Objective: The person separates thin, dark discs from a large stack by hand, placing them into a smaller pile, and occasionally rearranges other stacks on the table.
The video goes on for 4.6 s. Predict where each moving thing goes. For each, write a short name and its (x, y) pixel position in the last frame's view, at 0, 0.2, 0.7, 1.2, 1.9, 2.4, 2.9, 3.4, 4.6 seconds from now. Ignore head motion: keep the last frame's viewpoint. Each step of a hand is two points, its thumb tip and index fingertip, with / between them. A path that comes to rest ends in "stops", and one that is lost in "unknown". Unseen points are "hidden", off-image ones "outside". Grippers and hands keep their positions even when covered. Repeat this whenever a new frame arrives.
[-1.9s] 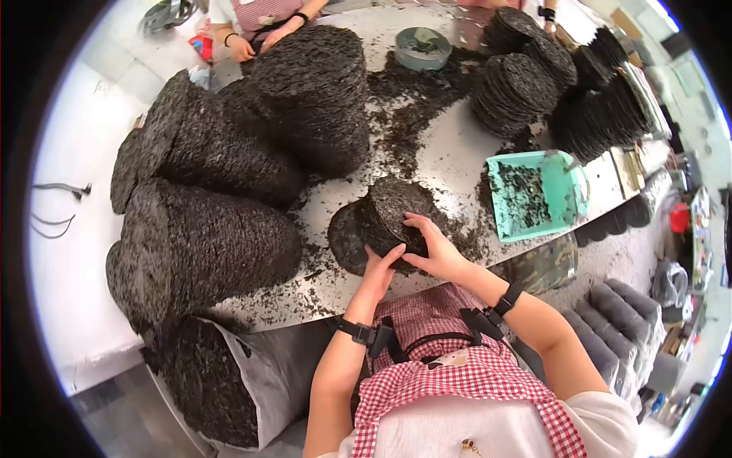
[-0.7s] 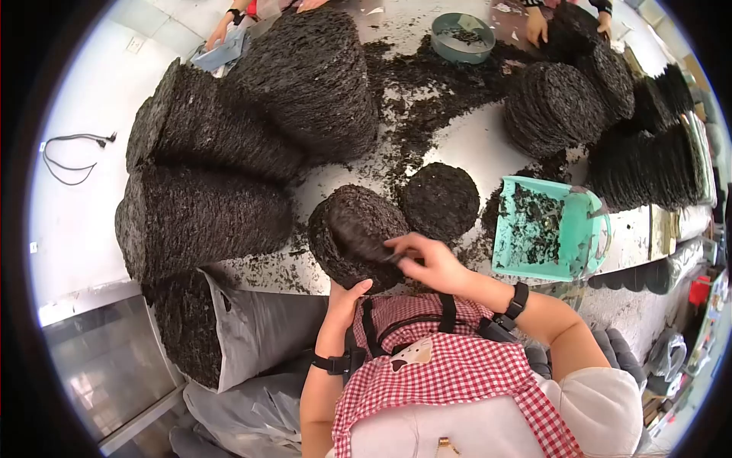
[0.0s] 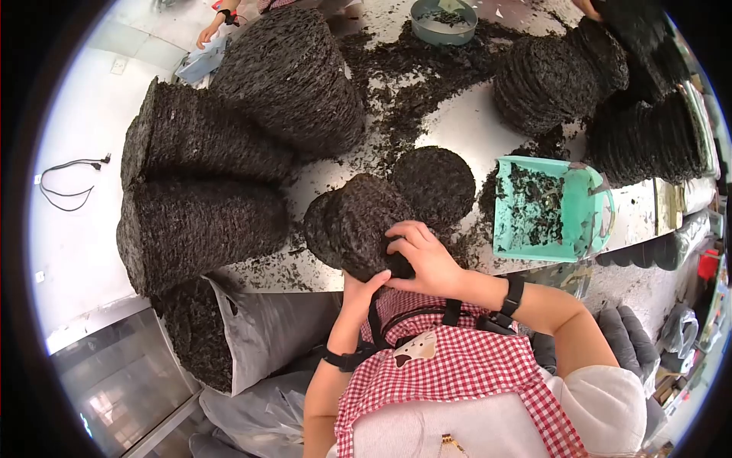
thin dark seaweed disc: hidden hidden hidden (407, 190) (426, 184) hidden hidden hidden hidden
left hand: (387, 274)/(358, 247) (379, 277)/(352, 250) (380, 274)/(356, 249) (376, 274)/(346, 249) (376, 270)/(346, 250) (386, 281)/(375, 252) (395, 268)/(369, 237) (382, 273)/(352, 243) (407, 277)/(371, 238)
right hand: (391, 279)/(394, 251) (396, 271)/(393, 252) (405, 265)/(406, 236) (443, 214)/(446, 191) (455, 205)/(466, 186) (400, 291)/(395, 254) (396, 276)/(400, 246) (459, 199)/(476, 174) (399, 274)/(395, 241)

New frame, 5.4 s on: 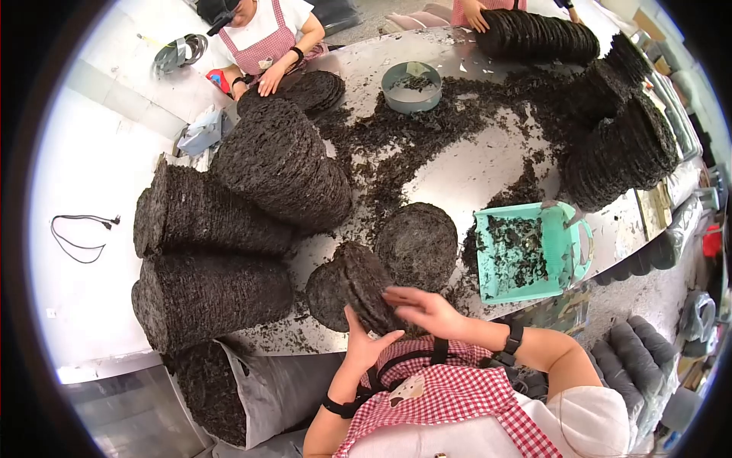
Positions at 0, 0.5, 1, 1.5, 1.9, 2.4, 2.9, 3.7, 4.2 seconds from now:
short stack of dark seaweed discs: (366, 289) (363, 290) (367, 287) (347, 273) hidden hidden hidden hidden hidden
thin bunch of dark seaweed discs: (325, 295) (325, 295) (325, 295) (335, 294) (341, 293) (322, 292) (339, 316) (344, 298) (329, 303)
left hand: (401, 332)/(365, 300) (398, 329)/(357, 296) (403, 329)/(363, 298) (332, 301)/(327, 290) (335, 305)/(309, 318) (321, 315)/(322, 303) (361, 345)/(351, 316) (363, 353)/(354, 313) (327, 346)/(324, 317)
right hand: (401, 311)/(390, 290) (401, 289)/(400, 288) (392, 324)/(383, 295) (463, 247)/(467, 235) (482, 243)/(481, 236) (381, 302)/(375, 278) (372, 342)/(362, 315) (374, 351)/(370, 322) (462, 249)/(473, 232)

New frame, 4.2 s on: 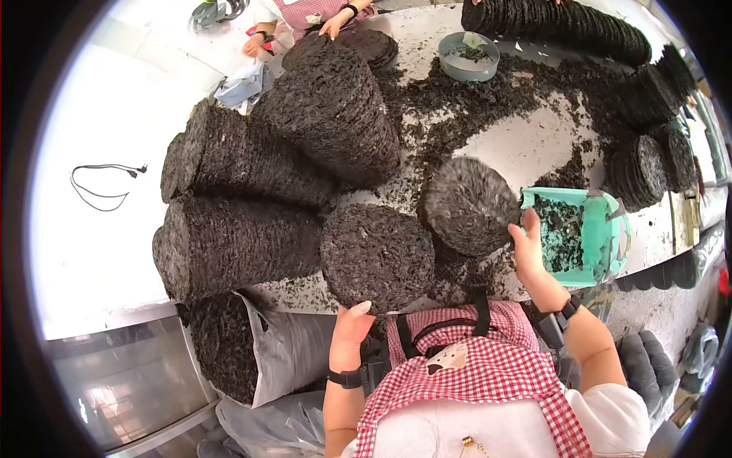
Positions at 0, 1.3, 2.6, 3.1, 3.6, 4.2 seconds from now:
small pile of dark seaweed discs: (460, 227) (460, 227) (567, 87) (561, 98) (561, 98) hidden
thin bunch of dark seaweed discs: (376, 258) (358, 263) hidden hidden hidden hidden
thick stack of dark seaweed discs: (326, 97) (326, 97) (326, 97) (342, 93) (408, 247) (402, 247)
left hand: (367, 305)/(365, 274) (343, 284)/(350, 270) (369, 189)/(346, 182) (289, 153)/(306, 154) (362, 278)/(376, 278) (379, 290)/(347, 281)
right hand: (514, 221)/(526, 206) (508, 222)/(503, 210) (514, 86)/(508, 50) (370, 126)/(362, 75) (443, 290)/(431, 272) (388, 291)/(374, 264)

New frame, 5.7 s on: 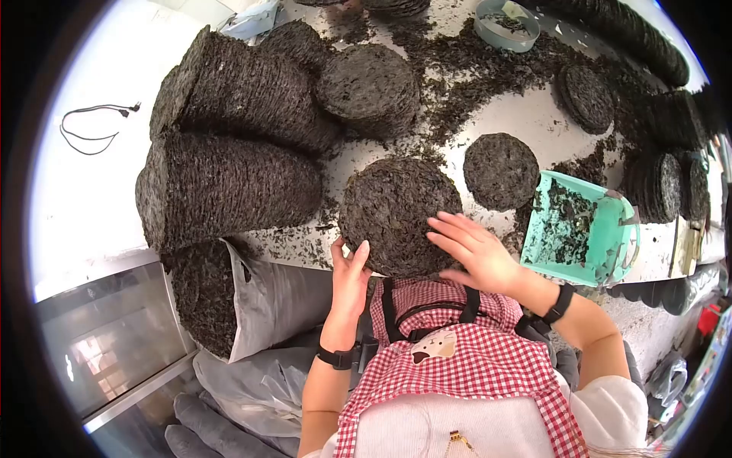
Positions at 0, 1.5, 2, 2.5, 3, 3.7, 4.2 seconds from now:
thick stack of dark seaweed discs: (399, 216) (399, 216) (399, 216) (399, 216) (399, 216) (399, 216) (418, 212)
thin dark seaweed disc: hidden (508, 134) (512, 165) (512, 165) hidden hidden hidden
thin dark seaweed disc: hidden hidden hidden hidden hidden (506, 135) (520, 167)
left hand: (366, 245)/(347, 231) (394, 240)/(380, 224) (390, 240)/(382, 223) (408, 257)/(403, 228) (402, 247)/(391, 245) (402, 239)/(403, 234) (410, 244)/(412, 239)
right hand: (447, 270)/(436, 237) (534, 189)/(540, 174) (461, 245)/(465, 201) (463, 249)/(454, 219) (546, 190)/(541, 188) (541, 188)/(534, 182) (483, 240)/(471, 206)

